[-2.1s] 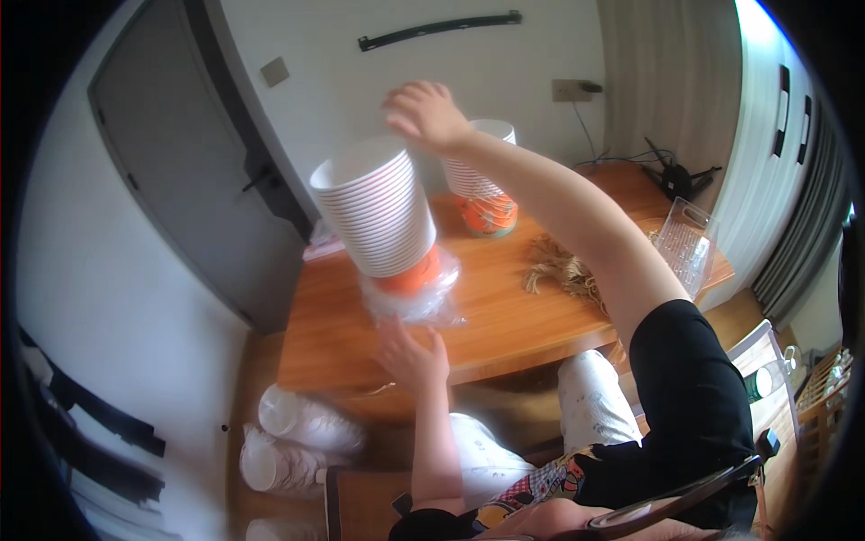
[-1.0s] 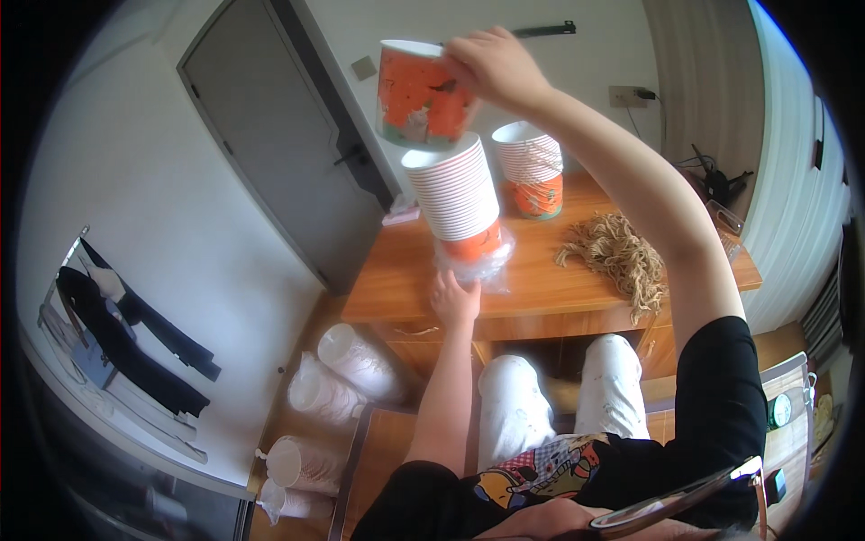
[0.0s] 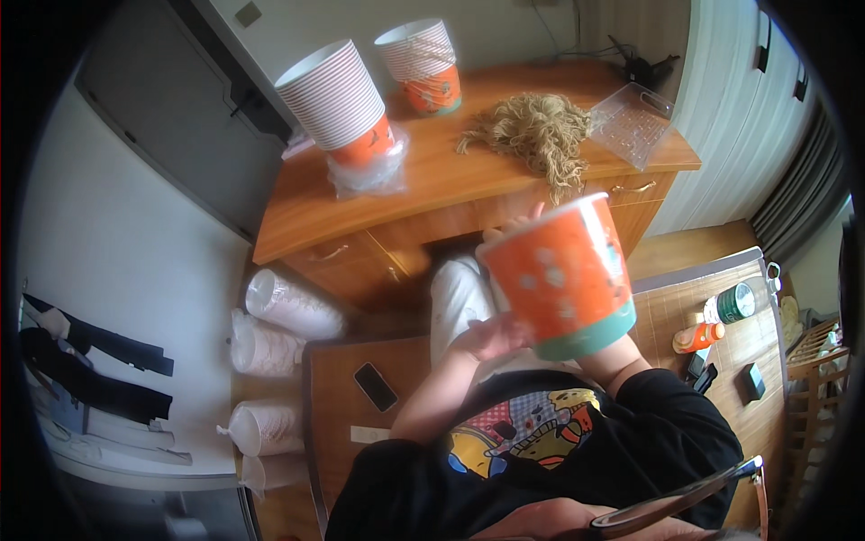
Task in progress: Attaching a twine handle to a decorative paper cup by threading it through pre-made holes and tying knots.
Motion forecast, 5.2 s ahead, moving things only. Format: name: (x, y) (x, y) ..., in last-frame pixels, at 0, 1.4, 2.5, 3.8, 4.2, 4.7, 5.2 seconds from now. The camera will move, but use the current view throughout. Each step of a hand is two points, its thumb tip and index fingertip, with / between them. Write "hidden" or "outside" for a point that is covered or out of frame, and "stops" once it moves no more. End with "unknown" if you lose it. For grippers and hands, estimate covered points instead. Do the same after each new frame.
orange decorated paper cup: (561, 280) (487, 284) (482, 288) (514, 277) (540, 252) (550, 261) (568, 239)
left hand: (477, 315)/(539, 303) (472, 336)/(487, 288) (447, 313)/(448, 277) (474, 289)/(480, 261) (491, 266)/(508, 257) (497, 265)/(522, 274) unknown
right hand: (539, 209)/(539, 247) (539, 254)/(530, 254) (530, 271)/(523, 266) (558, 262)/(555, 264) (585, 214)/(577, 207) (596, 216)/(586, 212) (597, 211)/(590, 207)

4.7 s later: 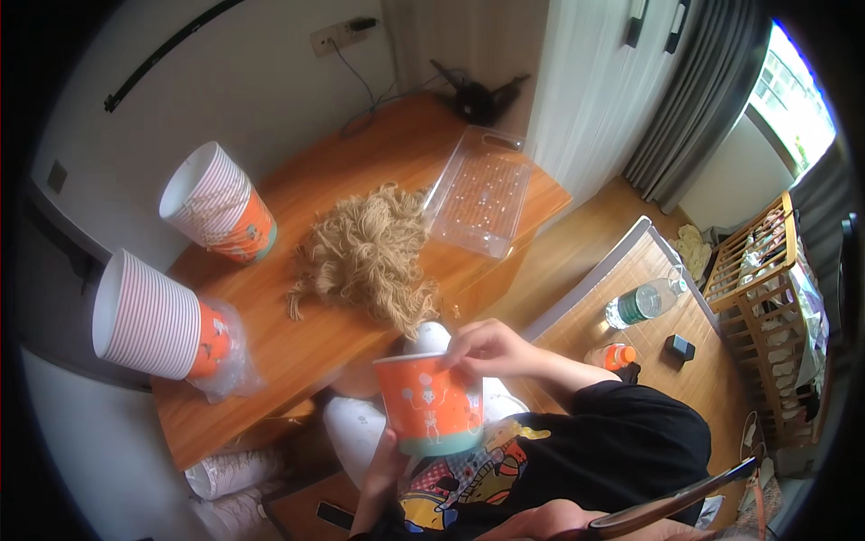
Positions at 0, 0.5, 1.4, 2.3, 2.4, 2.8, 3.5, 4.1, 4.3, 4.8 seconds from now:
orange decorated paper cup: (430, 402) (432, 398) (432, 403) (431, 396) (432, 395) (417, 403) (410, 409) (397, 422) (374, 432) (319, 410)
right hand: (461, 361)/(448, 365) (460, 360)/(451, 357) (453, 358)/(440, 345) (455, 347)/(447, 339) (467, 324)/(461, 325) (489, 163)/(492, 159) (483, 159)/(491, 158) (443, 396)/(405, 367) (438, 416)/(427, 404) (408, 404)/(381, 400)

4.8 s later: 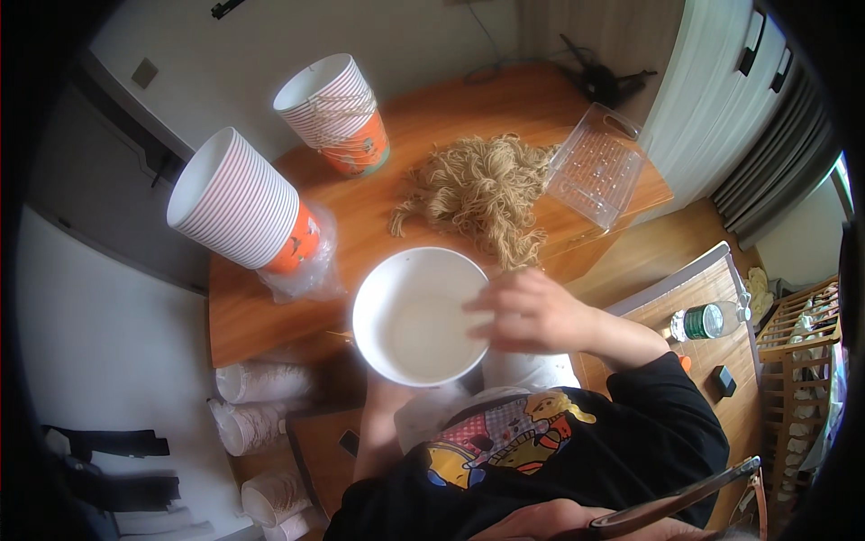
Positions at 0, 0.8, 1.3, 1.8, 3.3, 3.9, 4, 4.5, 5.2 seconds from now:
orange decorated paper cup: (422, 318) (391, 262) stops
piece of tan twine: hidden hidden hidden (589, 50) (461, 359) (461, 347) stops
left hand: (448, 384)/(412, 308) (416, 316)/(392, 286) (418, 343)/(337, 301) (416, 482)/(412, 384) (450, 353)/(475, 355) (452, 347)/(468, 360) (453, 346)/(468, 361) (460, 350)/(469, 350) (456, 352)/(462, 350)
right hand: (500, 338)/(481, 325) (527, 201)/(523, 189) (534, 126)/(528, 118) outside (486, 404)/(479, 396) (469, 348)/(474, 325) (468, 344)/(475, 324) (469, 345)/(487, 323) (468, 348)/(473, 333)

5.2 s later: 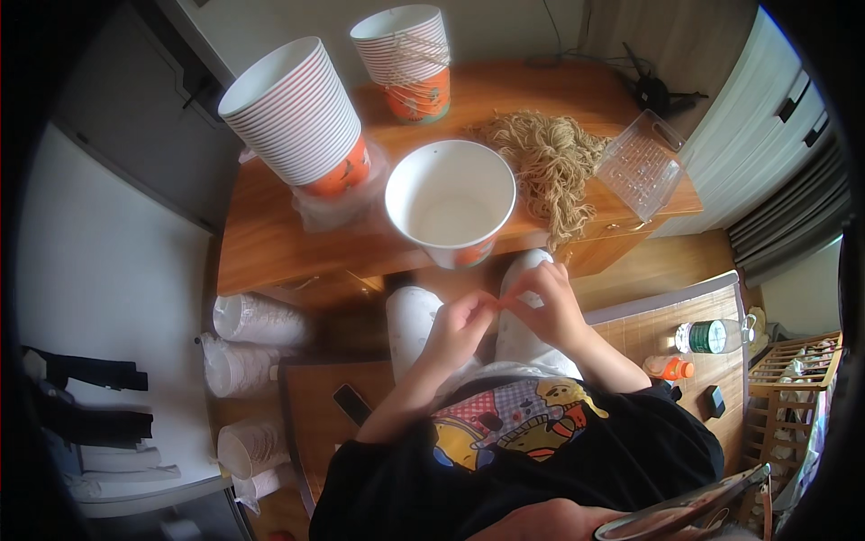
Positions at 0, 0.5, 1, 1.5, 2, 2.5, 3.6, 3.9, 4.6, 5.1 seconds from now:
piece of tan twine: (499, 303) (497, 297) (470, 267) (468, 267) (469, 265) (474, 262) (467, 259) (470, 267) (470, 274) (473, 278)
left hand: (492, 308)/(497, 307) (495, 306)/(497, 306) (462, 274)/(468, 284) (461, 269)/(468, 281) (465, 264)/(472, 277) (470, 263)/(470, 276) (452, 270)/(450, 267) (462, 274)/(475, 271) (457, 282)/(455, 277) (463, 280)/(469, 278)
right hand: (507, 303)/(517, 287) (508, 296)/(517, 278) (509, 285)/(511, 270) (510, 285)/(515, 274) (517, 282)/(517, 271) (518, 276)/(517, 266) (493, 275)/(485, 258) (490, 309)/(487, 298) (479, 314)/(467, 309) (488, 320)/(491, 307)

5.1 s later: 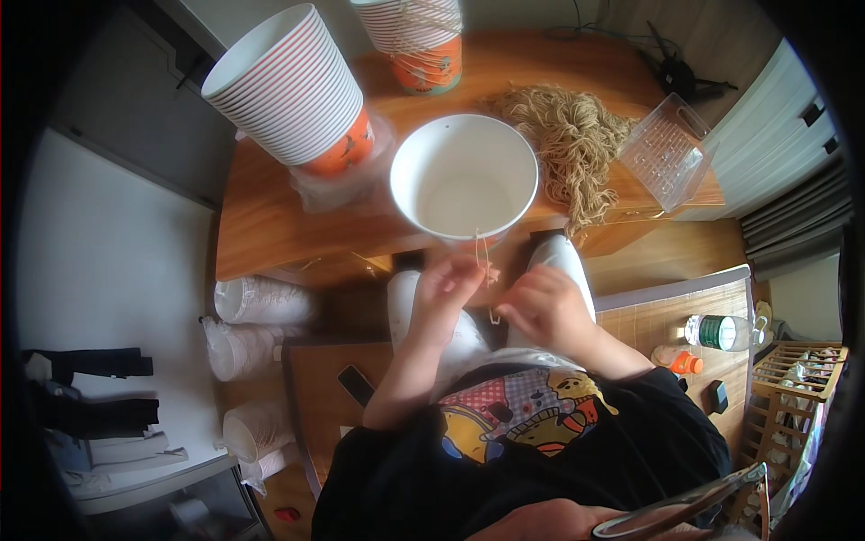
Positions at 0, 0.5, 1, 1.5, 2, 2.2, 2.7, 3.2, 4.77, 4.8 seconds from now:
piece of tan twine: (487, 268) (483, 262) (486, 263) (483, 262) (474, 262) (472, 256) (466, 250) (471, 252) (477, 257) (477, 258)
left hand: (476, 269)/(482, 267) (475, 272)/(479, 270) (480, 277)/(480, 265) (485, 276)/(484, 263) (474, 276)/(468, 271) (464, 268)/(458, 264) (463, 259)/(455, 259) (464, 264)/(456, 262) (468, 274)/(465, 269) (469, 274)/(466, 268)
right hand: (501, 313)/(505, 300) (501, 290)/(498, 267) (502, 290)/(504, 276) (495, 290)/(494, 281) (491, 280)/(489, 267) (488, 275)/(480, 259) (482, 264)/(474, 246) (481, 276)/(477, 259) (484, 268)/(500, 253) (485, 268)/(500, 252)

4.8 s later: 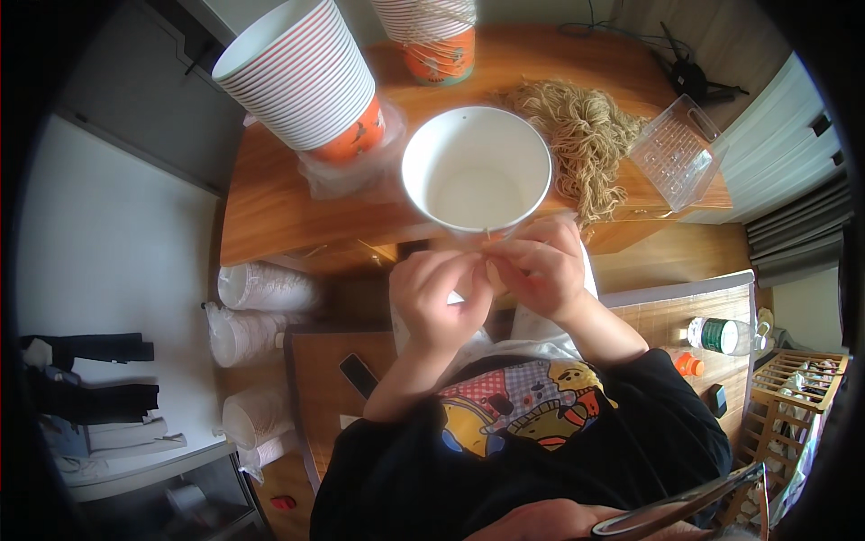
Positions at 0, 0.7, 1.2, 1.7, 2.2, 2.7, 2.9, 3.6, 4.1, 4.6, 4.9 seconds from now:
left hand: (478, 263)/(475, 257) (484, 263)/(481, 258) (483, 258)/(483, 252) (483, 253)/(487, 238) (491, 251)/(493, 242) (489, 248)/(490, 241) (494, 247)/(492, 241) (491, 263)/(501, 263) (496, 267)/(510, 267) (486, 254)/(493, 263) (490, 252)/(496, 258)
right hand: (494, 258)/(510, 243) (494, 259)/(514, 241) (505, 252)/(535, 239) (508, 244)/(514, 242) (508, 240)/(516, 238) (506, 242)/(515, 238) (507, 243)/(515, 237) (499, 245)/(515, 235) (500, 244)/(517, 236) (506, 272)/(529, 269) (513, 268)/(540, 269)

